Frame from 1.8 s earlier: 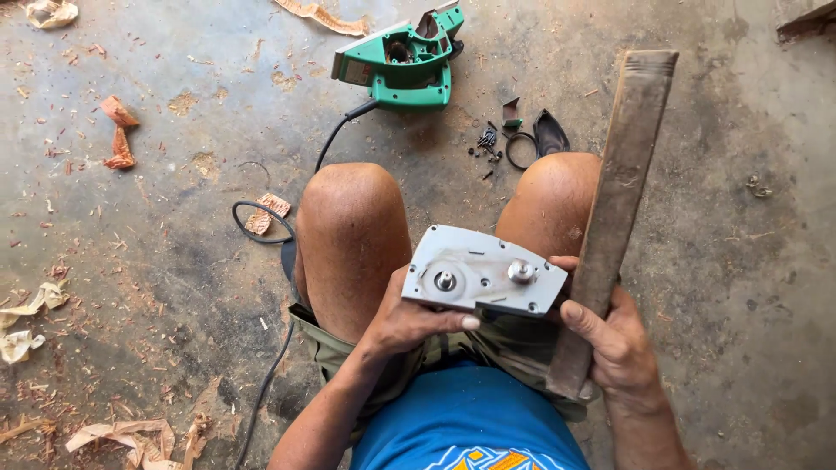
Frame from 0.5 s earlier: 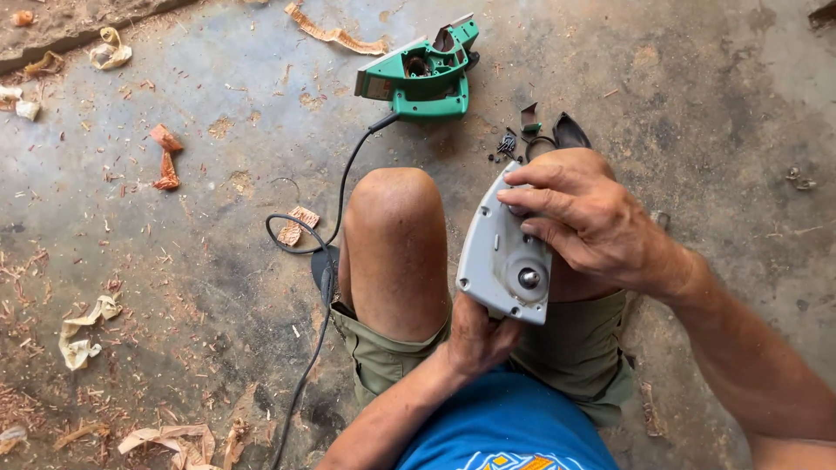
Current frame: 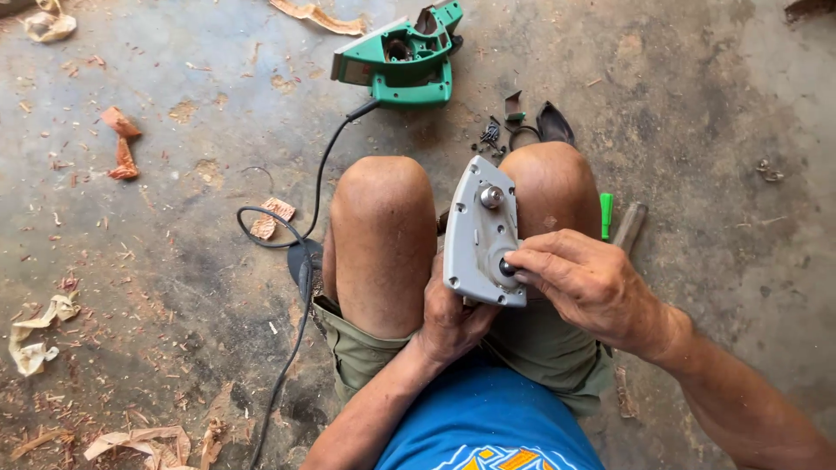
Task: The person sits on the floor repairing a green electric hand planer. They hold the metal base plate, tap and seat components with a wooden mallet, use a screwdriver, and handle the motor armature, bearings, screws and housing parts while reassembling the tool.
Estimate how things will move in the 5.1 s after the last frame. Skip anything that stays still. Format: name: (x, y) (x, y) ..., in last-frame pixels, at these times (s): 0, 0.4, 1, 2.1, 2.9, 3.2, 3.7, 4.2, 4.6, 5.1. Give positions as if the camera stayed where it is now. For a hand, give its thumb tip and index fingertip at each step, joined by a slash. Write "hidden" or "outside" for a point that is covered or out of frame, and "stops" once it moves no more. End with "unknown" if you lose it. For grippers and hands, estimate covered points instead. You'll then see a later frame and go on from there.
grey metal plate with armature and cutter drum: (483, 235) (474, 231) (474, 231) (471, 236) (471, 236) (472, 237) (471, 239) (472, 254) (467, 191) (467, 132)
left hand: (505, 287)/(489, 261) (500, 286)/(495, 265) (499, 287)/(493, 263) (463, 277)/(476, 253) (459, 277)/(477, 256) (463, 278)/(477, 255) (466, 279)/(482, 262) (440, 267)/(468, 256) (408, 138)/(469, 163) (409, 37)/(449, 98)
right hand: (533, 281)/(513, 256) (519, 281)/(496, 258) (518, 279)/(496, 258) (498, 279)/(500, 262) (497, 284)/(494, 263) (501, 225)/(479, 201) (470, 224)/(486, 200) (510, 228)/(490, 203) (523, 172)/(493, 157) (503, 105)/(480, 109)

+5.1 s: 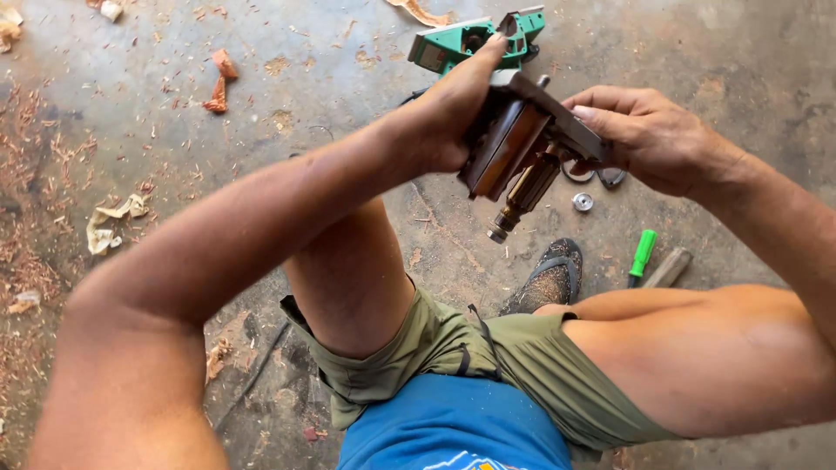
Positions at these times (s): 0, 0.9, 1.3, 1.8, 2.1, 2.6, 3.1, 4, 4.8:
grey metal plate with armature and cutter drum: (533, 137) (538, 159) (466, 145) (380, 179) (383, 176) (370, 196) (361, 197) (385, 197) (404, 209)
wooden stick mallet: (666, 272) (666, 272) (666, 272) (666, 272) (666, 272) (666, 272) (666, 272) (666, 272) (666, 306)
left hand: (498, 34)/(523, 101) (527, 67)/(535, 111) (483, 136)/(470, 122) (383, 183)/(369, 173) (388, 182)/(373, 175) (366, 205)/(360, 194) (356, 207)/(345, 199) (371, 193)/(345, 186) (557, 253)/(547, 240)
right hand: (576, 117)/(552, 117) (570, 164)/(555, 171) (489, 147)/(479, 152) (397, 190)/(394, 192) (402, 187)/(401, 189) (383, 213)/(381, 209) (377, 221)/(373, 212) (507, 162)/(511, 150) (603, 310)/(612, 312)

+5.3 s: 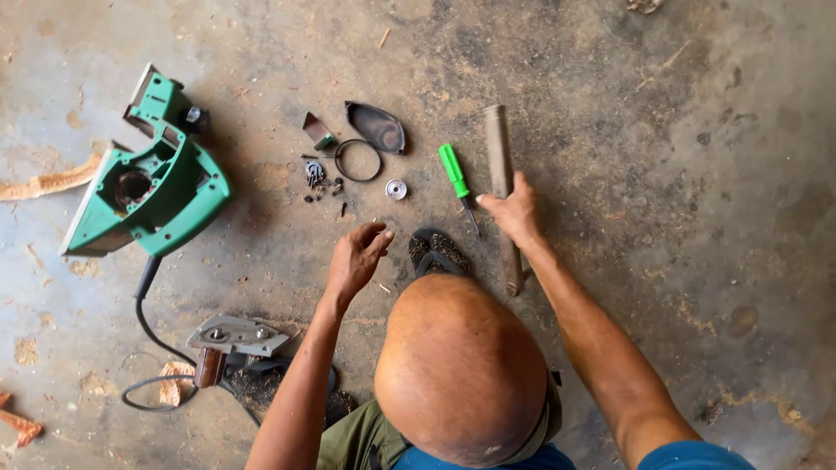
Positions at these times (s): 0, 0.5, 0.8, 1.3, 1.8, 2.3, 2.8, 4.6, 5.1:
wooden stick mallet: (504, 200) (458, 220) stops
green screwdriver handle: (453, 171) (435, 172) (370, 212) (200, 319) (243, 238) (204, 237) (142, 231) (266, 259) (245, 261)
screwdriver shaft with black collar: (470, 213) (453, 200) (448, 226) (415, 216) (372, 203) (284, 219) (184, 248) hidden (292, 288)
left hand: (391, 235)/(384, 229) (435, 269)/(431, 250) (446, 249)/(427, 227) (203, 337)/(198, 328) (241, 252)/(228, 231) (173, 245)/(177, 245) (71, 248)/(98, 242) (288, 256)/(280, 265) (197, 235)/(226, 243)
right hand: (481, 197)/(500, 181) (443, 206)/(458, 202) (456, 233)/(455, 228) (470, 253)/(464, 244) (382, 214)/(366, 191) (299, 236)/(289, 214) (192, 269)/(202, 252) unknown

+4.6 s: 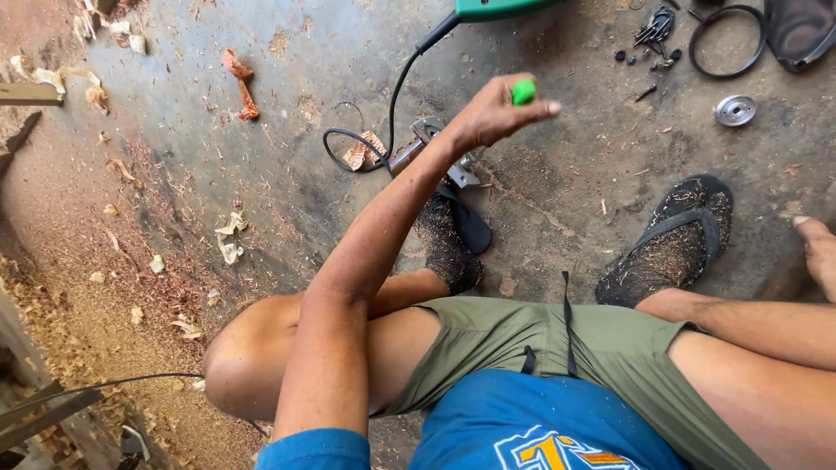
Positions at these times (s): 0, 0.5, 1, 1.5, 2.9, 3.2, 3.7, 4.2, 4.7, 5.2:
green screwdriver handle: (522, 91) (510, 80) outside outside (409, 12) (379, 1) outside outside (353, 17) (322, 20)
screwdriver shaft with black collar: hidden (538, 139) (385, 32) (391, 56) (460, 39) (441, 31) (434, 53) (381, 83) (426, 47) (386, 66)
left hand: (558, 103)/(530, 107) (502, 15)/(513, 46) outside outside (345, 5)/outside outside outside outside outside outside

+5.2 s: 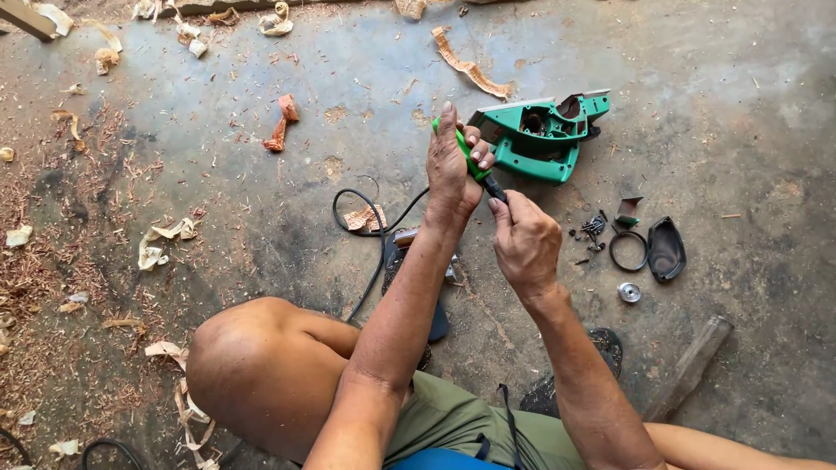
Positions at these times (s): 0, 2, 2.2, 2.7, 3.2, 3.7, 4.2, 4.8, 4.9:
wooden stick mallet: (687, 371) (608, 452) (579, 324) (550, 311) (541, 305) (523, 291) (565, 317) (547, 314) (546, 312)
green screwdriver handle: (464, 150) (518, 264) (516, 261) (509, 266) (505, 270) (498, 266) (512, 267) stops
left hand: (444, 107)/(455, 126) (537, 287)/(514, 271) (538, 280)/(513, 274) (532, 285)/(503, 279) (523, 287)/(500, 281) (515, 281)/(503, 281) (525, 286)/(504, 280) stops
right hand: (494, 198)/(497, 199) (631, 372)/(620, 357) (585, 317)/(647, 300) (544, 317)/(602, 302) (534, 319)/(593, 301) (520, 328)/(558, 292) (559, 321)/(617, 308) (542, 322)/(595, 304) (542, 323)/(594, 303)

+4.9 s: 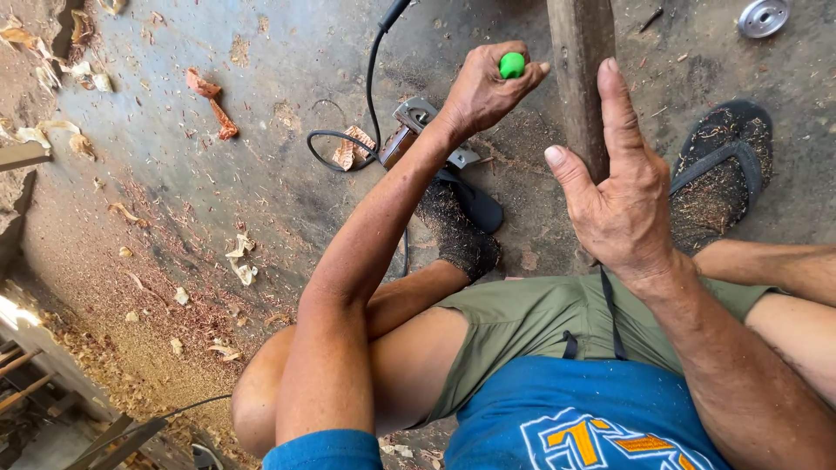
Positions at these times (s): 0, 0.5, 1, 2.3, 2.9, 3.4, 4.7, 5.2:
wooden stick mallet: (584, 98) (545, 95) (572, 90) (558, 100) (565, 102) (589, 105) (549, 102) (554, 107)
green screwdriver handle: (511, 65) (508, 63) (521, 56) (521, 63) (526, 67) (529, 68) (512, 72) (515, 63)
left hand: (547, 62)/(514, 80) (542, 66)/(528, 72) (547, 64)/(530, 72) (549, 76)/(548, 56) (553, 82)/(548, 64) (558, 83)/(526, 87) (542, 83)/(531, 75) (548, 76)/(533, 79)
right hand: (553, 154)/(616, 72) (544, 162)/(584, 76) (558, 154)/(595, 64) (542, 164)/(590, 77) (545, 165)/(597, 81) (555, 155)/(619, 80) (542, 173)/(576, 91) (542, 169)/(581, 85)

